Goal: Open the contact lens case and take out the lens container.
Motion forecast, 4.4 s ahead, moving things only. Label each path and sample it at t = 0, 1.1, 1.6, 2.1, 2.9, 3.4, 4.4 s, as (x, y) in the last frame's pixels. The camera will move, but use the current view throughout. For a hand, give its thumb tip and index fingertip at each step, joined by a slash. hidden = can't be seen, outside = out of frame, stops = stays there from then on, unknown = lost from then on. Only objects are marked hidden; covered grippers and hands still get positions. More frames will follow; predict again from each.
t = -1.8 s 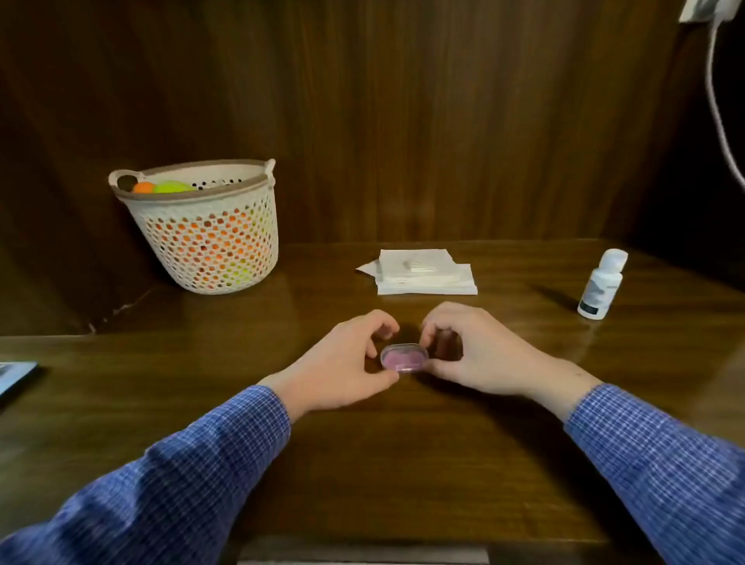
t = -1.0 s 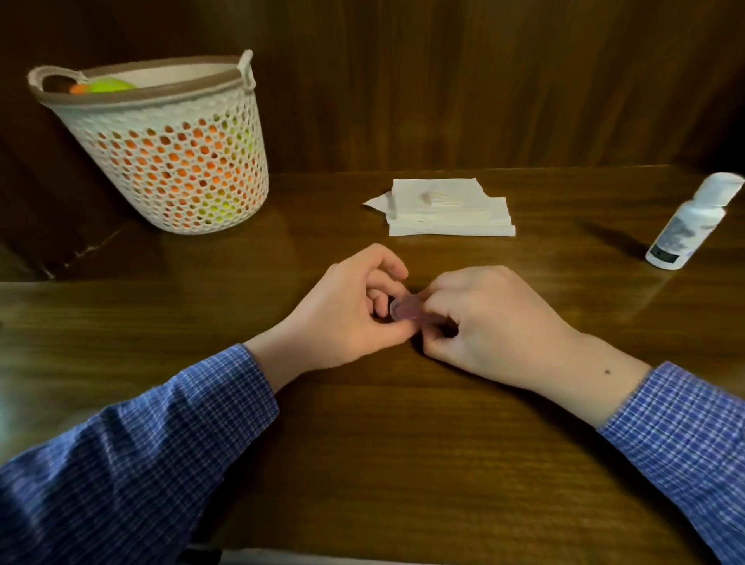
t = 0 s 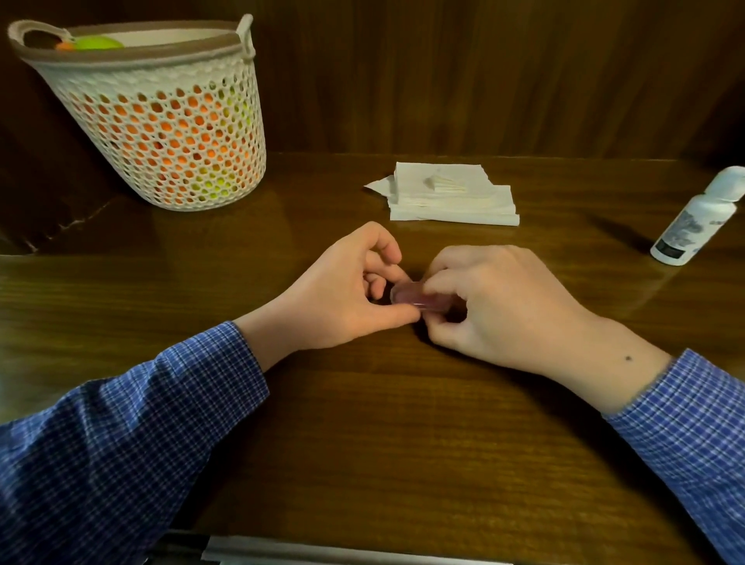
clear hinged plastic case: (419, 296) (432, 288) (427, 276) (423, 272) (423, 272) (420, 274) (415, 274)
clear two-well lens container: (420, 299) (429, 309) (426, 296) (424, 296) (417, 296) (444, 315) (442, 330)
pink round screw cap: (436, 301) (444, 308) (442, 294) (439, 294) (430, 296) (459, 312) (456, 329)
pink round screw cap: (406, 296) (414, 303) (413, 293) (410, 293) (404, 291) (429, 311) (428, 324)
left hand: (419, 313)/(403, 263) (425, 318)/(408, 248) (424, 308)/(397, 234) (426, 307)/(397, 233) (424, 307)/(400, 234) (417, 305)/(408, 240) (413, 299)/(410, 250)
right hand: (414, 317)/(413, 308) (443, 252)/(437, 253) (456, 251)/(453, 245) (428, 301)/(417, 280) (421, 299)/(421, 294) (444, 303)/(443, 306) (428, 281)/(404, 262)

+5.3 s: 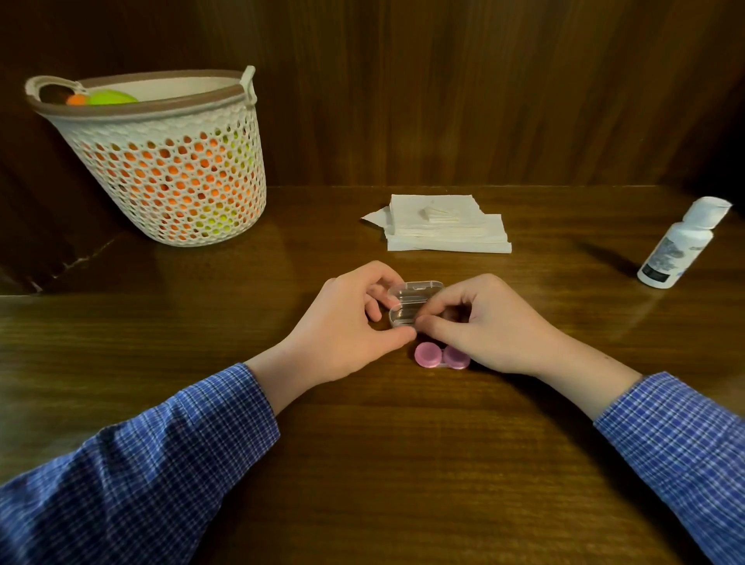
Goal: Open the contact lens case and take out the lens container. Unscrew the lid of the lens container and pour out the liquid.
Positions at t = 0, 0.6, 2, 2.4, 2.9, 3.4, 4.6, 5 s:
pink round screw cap: (428, 354) (428, 354) (428, 354) (428, 354) (428, 354) (428, 354) (429, 364) (425, 371)
left hand: (413, 330)/(408, 286) (413, 330)/(407, 286) (416, 330)/(386, 253) (418, 329)/(388, 256) (415, 328)/(399, 260) (406, 321)/(417, 303) (435, 372)/(443, 359) (431, 379)/(434, 374)
right hand: (415, 319)/(408, 325) (428, 318)/(414, 321) (425, 310)/(412, 284) (420, 305)/(408, 278) (443, 276)/(433, 257) (427, 317)/(420, 313) (434, 377)/(440, 369) (437, 386)/(450, 378)

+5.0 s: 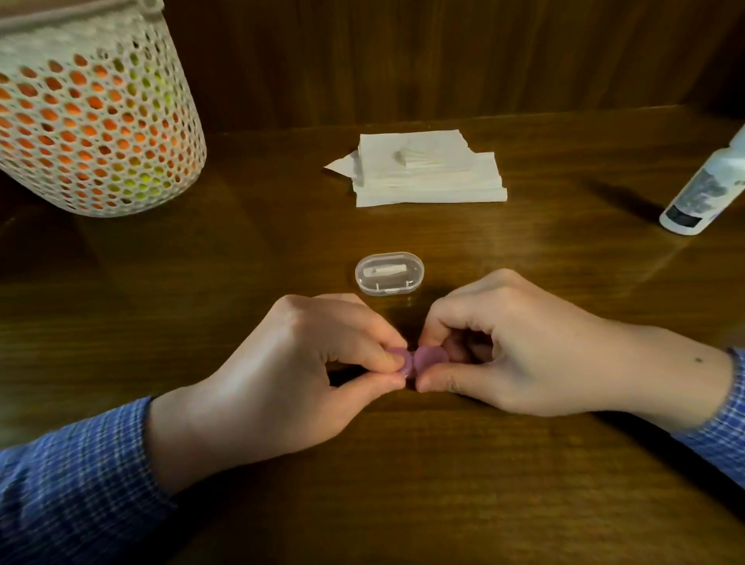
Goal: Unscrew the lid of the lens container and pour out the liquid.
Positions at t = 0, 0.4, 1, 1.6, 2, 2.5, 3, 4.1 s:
clear two-well lens container: (413, 363) (413, 359) (416, 356) (413, 345) stops
pink round screw cap: (431, 359) (432, 355) (432, 354) (432, 344) stops
pink round screw cap: (400, 361) (401, 359) (403, 359) (407, 360) (408, 360) (408, 355) stops
left hand: (405, 376)/(409, 368) (405, 376)/(410, 364) (405, 369)/(412, 357) (406, 370)/(416, 355) (407, 366)/(417, 351) stops
right hand: (412, 386)/(430, 371) (410, 386)/(421, 362) (417, 387)/(421, 344) (418, 370)/(419, 305) (413, 370)/(420, 305) (412, 367)/(419, 301) (419, 367)/(420, 305) (424, 372)/(416, 301)

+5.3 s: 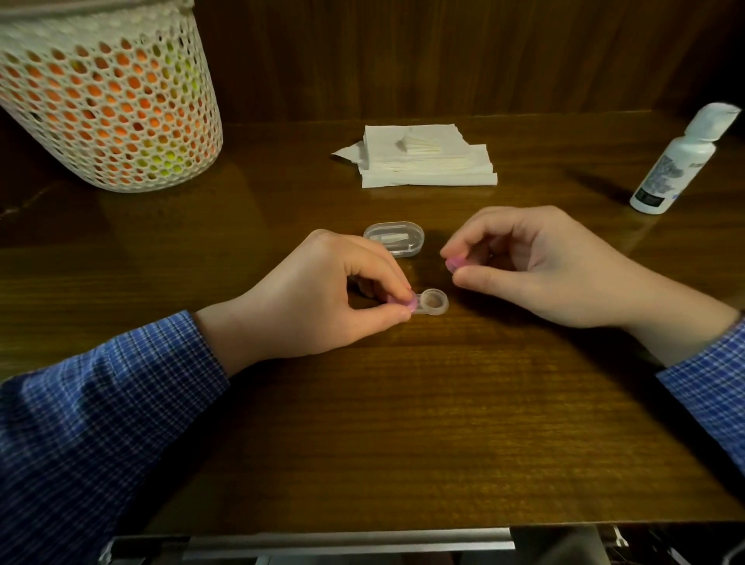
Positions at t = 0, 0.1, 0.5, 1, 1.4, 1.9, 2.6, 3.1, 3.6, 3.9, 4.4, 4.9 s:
pink round screw cap: (406, 303) (405, 302) (402, 302) (401, 306) (418, 313) (429, 308) stops
left hand: (409, 307)/(417, 295) (409, 307)/(420, 295) (410, 308)/(417, 292) (420, 336)/(423, 218) (420, 331)/(433, 222) (414, 321)/(437, 234) (420, 318)/(428, 230) (420, 318)/(417, 256) (417, 323)/(412, 276) stops
right hand: (459, 276)/(439, 256) (457, 279)/(447, 253) (453, 279)/(454, 266) (441, 313)/(445, 281) (440, 302)/(446, 280) (417, 336)/(430, 292) (419, 330)/(419, 294) (415, 327)/(423, 308) (421, 323)/(445, 304) (408, 323)/(415, 304) (413, 328)/(423, 318) (415, 326)/(413, 295)

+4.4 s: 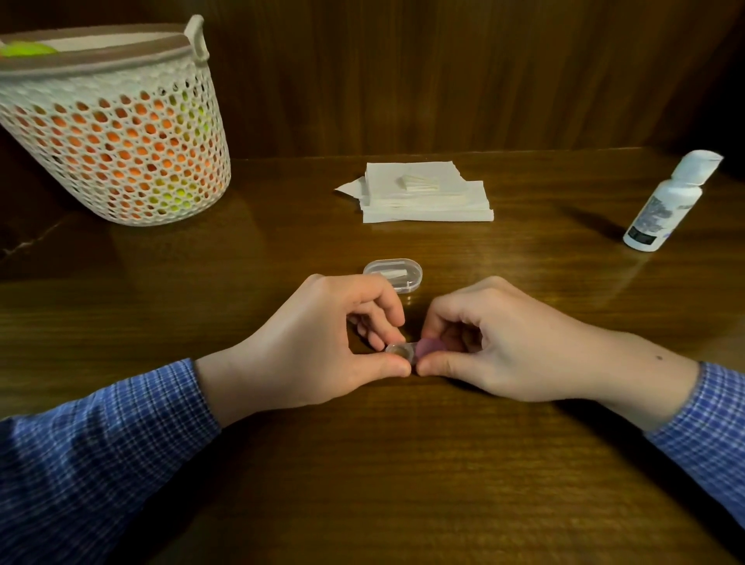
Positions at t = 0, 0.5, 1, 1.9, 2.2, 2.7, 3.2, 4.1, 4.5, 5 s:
pink round screw cap: (430, 350) (431, 349) (428, 350) (429, 351) (428, 352) (427, 351) (426, 351) (427, 349) (427, 349) (489, 261)
left hand: (412, 363)/(407, 318) (416, 365)/(411, 318) (411, 364)/(425, 325) (409, 364)/(440, 339) (412, 366)/(442, 340) (411, 367)/(417, 300) (413, 365)/(416, 297) stops
right hand: (410, 368)/(421, 357) (412, 368)/(410, 334) (414, 372)/(408, 294) (412, 374)/(408, 305) (415, 373)/(408, 306) (417, 367)/(409, 305) (416, 371)/(413, 310) (412, 369)/(423, 317) (415, 369)/(419, 317) (482, 287)/(469, 249)

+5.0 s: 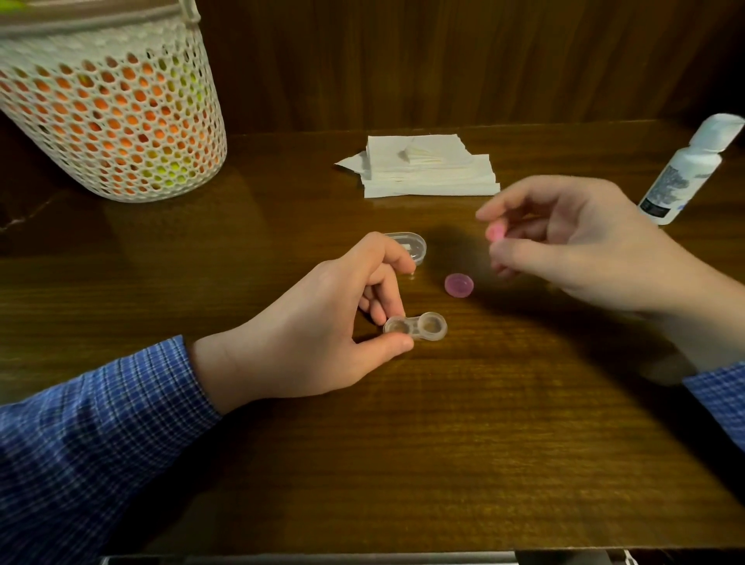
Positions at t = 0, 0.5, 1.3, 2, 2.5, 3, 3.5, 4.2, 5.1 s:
clear two-well lens container: (416, 327) (416, 328) (415, 328) (299, 298) hidden hidden outside outside hidden
pink round screw cap: (497, 231) (491, 274) (484, 287) hidden hidden hidden hidden hidden hidden
left hand: (416, 337)/(417, 264) (417, 337)/(419, 261) (417, 338)/(419, 253) (250, 359)/(207, 221) unknown
right hand: (488, 258)/(476, 218) (486, 289)/(474, 236) (419, 349)/(410, 269) (308, 332)/(314, 154) unknown

